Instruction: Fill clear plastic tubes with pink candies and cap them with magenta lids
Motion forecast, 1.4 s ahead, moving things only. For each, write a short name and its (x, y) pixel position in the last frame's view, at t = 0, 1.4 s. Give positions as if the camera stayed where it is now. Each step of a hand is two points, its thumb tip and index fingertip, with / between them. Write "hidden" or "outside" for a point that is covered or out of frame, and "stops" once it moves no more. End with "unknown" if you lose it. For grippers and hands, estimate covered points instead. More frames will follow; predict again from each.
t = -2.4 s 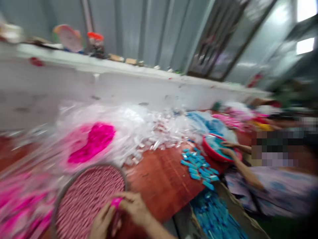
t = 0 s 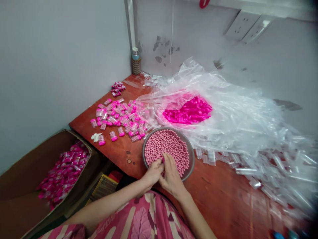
clear candy tube with magenta lid: (163, 161) (135, 134)
left hand: (168, 163)/(171, 161) (135, 134)/(136, 133)
right hand: (162, 173)/(162, 154) (174, 161)/(175, 153)

